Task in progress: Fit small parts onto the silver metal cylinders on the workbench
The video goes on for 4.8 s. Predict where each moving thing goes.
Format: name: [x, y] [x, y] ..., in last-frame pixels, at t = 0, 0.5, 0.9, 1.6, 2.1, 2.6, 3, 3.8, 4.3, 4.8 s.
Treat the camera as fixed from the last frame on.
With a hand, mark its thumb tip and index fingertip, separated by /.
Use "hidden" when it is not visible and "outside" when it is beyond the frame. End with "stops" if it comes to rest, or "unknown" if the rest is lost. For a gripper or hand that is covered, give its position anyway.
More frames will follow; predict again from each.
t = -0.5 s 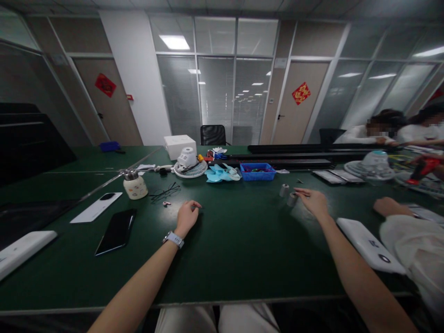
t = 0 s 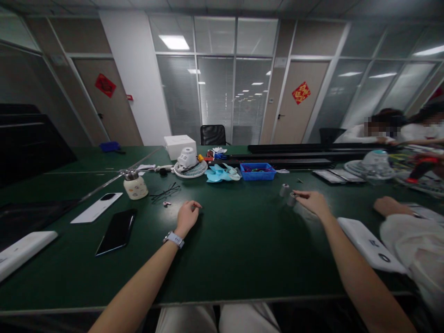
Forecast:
silver metal cylinder: [284, 191] [285, 190] [262, 185] [215, 209] [212, 209] [213, 209] [213, 208] [214, 209] [214, 210] [220, 204]
small dark metal part: [293, 192] hidden hidden [215, 204] [202, 208] [206, 211] hidden hidden hidden hidden
left hand: [197, 208]/[200, 207] [196, 208]/[200, 208] [198, 207]/[201, 204] [214, 204]/[216, 202] [201, 208]/[202, 206] [205, 211]/[205, 208] [207, 211]/[207, 208] unknown
right hand: [296, 196]/[294, 192] [283, 186]/[289, 180] [259, 188]/[261, 177] [212, 216]/[212, 202] [213, 217]/[213, 205] [213, 217]/[213, 205] [208, 217]/[211, 207] unknown

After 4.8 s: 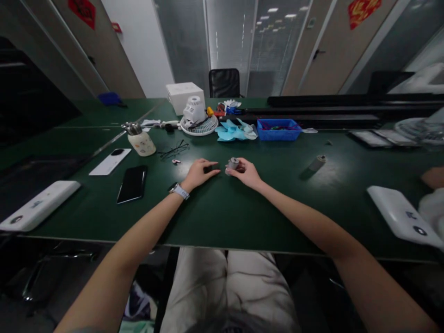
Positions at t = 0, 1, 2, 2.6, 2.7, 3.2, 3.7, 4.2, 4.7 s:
silver metal cylinder: [232, 165] [286, 161] [313, 168] stops
silver metal cylinder: [317, 164] [317, 164] [317, 164] hidden hidden hidden hidden [321, 165] [266, 156]
small dark metal part: hidden [216, 169] [213, 171] [311, 158] [316, 159] [317, 159] [316, 160] hidden hidden
left hand: [219, 171]/[218, 164] [210, 162]/[211, 161] [204, 160]/[206, 161] [188, 164]/[189, 165] [189, 165]/[190, 166] [187, 165]/[189, 166] [188, 165]/[189, 167] [188, 165]/[190, 167] [199, 166]/[201, 166]
right hand: [228, 172]/[231, 163] [276, 166]/[285, 159] [213, 172]/[216, 167] [313, 158]/[313, 156] [318, 159]/[318, 157] [321, 159]/[319, 158] [321, 159]/[319, 158] [314, 168]/[317, 160] [261, 162]/[265, 155]

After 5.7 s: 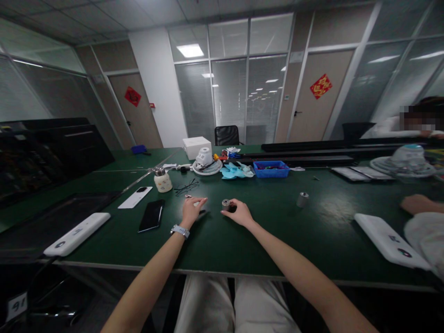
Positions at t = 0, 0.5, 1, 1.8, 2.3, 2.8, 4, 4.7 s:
silver metal cylinder: [226, 205] [230, 205] [238, 207] [237, 206] [238, 209] [238, 209] [303, 200] [303, 200]
left hand: [207, 199]/[206, 200] [208, 206]/[207, 206] [207, 203]/[205, 205] [207, 202]/[207, 206] [209, 201]/[210, 202] [207, 203]/[208, 202] [201, 195]/[201, 197] [196, 200]/[201, 201]
right hand: [222, 213]/[226, 205] [227, 212]/[230, 205] [233, 213]/[237, 206] [235, 214]/[238, 206] [239, 219]/[238, 208] [237, 218]/[237, 209] [291, 165]/[294, 155] [212, 205]/[213, 204]

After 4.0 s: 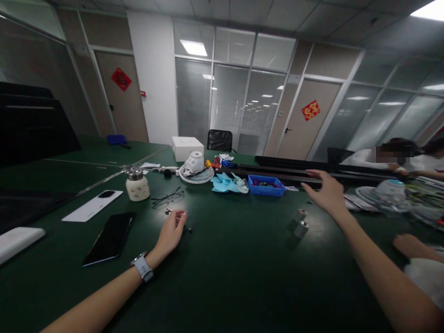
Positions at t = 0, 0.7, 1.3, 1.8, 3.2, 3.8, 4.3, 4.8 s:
silver metal cylinder: [301, 228] [301, 228] [301, 228] [301, 228] [302, 228] [232, 223] [220, 227] [221, 227]
small dark metal part: [189, 229] [195, 230] [302, 209] [302, 206] hidden hidden [220, 216] [207, 226]
left hand: [186, 214]/[185, 213] [178, 219]/[184, 220] [181, 227]/[183, 232] [181, 226]/[184, 232] [183, 228]/[186, 234] [223, 223]/[225, 214] [217, 215]/[218, 215] [206, 224]/[207, 221]
right hand: [296, 189]/[299, 178] [198, 229]/[199, 226] [305, 209]/[304, 209] [304, 207]/[303, 207] [297, 232]/[295, 221] [228, 230]/[227, 219] [215, 236]/[216, 223] [216, 237]/[217, 223]

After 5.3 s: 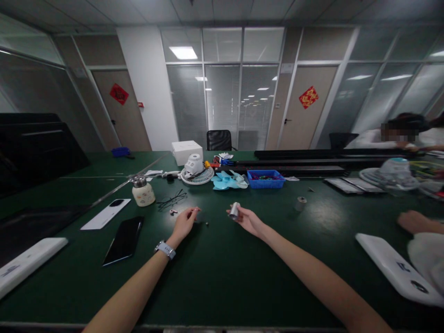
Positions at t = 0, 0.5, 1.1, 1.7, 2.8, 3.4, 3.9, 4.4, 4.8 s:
silver metal cylinder: [234, 210] [243, 211] [242, 210] [309, 208] [309, 214] stops
small dark metal part: [207, 224] [207, 224] [207, 224] [207, 224] hidden [314, 204] [311, 206] [310, 206] hidden
right hand: [236, 207]/[232, 207] [245, 201]/[239, 204] [240, 207]/[239, 200] [302, 209]/[307, 199] [212, 238]/[208, 223] [318, 207]/[317, 205] [313, 208]/[313, 204] [312, 209]/[310, 204] [304, 200]/[308, 191]

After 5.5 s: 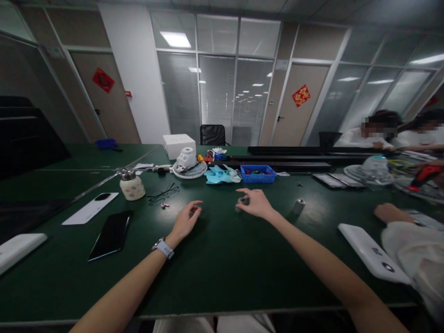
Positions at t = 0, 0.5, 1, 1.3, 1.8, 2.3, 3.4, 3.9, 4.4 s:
silver metal cylinder: [241, 203] [213, 210] [212, 210] [213, 212] [212, 212] [222, 205] [230, 201] [262, 186] [289, 197]
small dark metal part: hidden [212, 206] [208, 200] [199, 212] stops
left hand: [200, 209]/[202, 203] [210, 208]/[213, 206] [207, 201]/[208, 201] [199, 211]/[199, 212] [188, 204]/[189, 214] [185, 206]/[187, 215] [189, 206]/[190, 215] stops
right hand: [238, 205]/[238, 191] [211, 217]/[209, 200] [209, 218]/[211, 202] [209, 218]/[211, 202] [209, 220]/[211, 204] [225, 201]/[224, 196] [232, 195]/[222, 198] [256, 188]/[259, 186] [284, 191]/[289, 185]

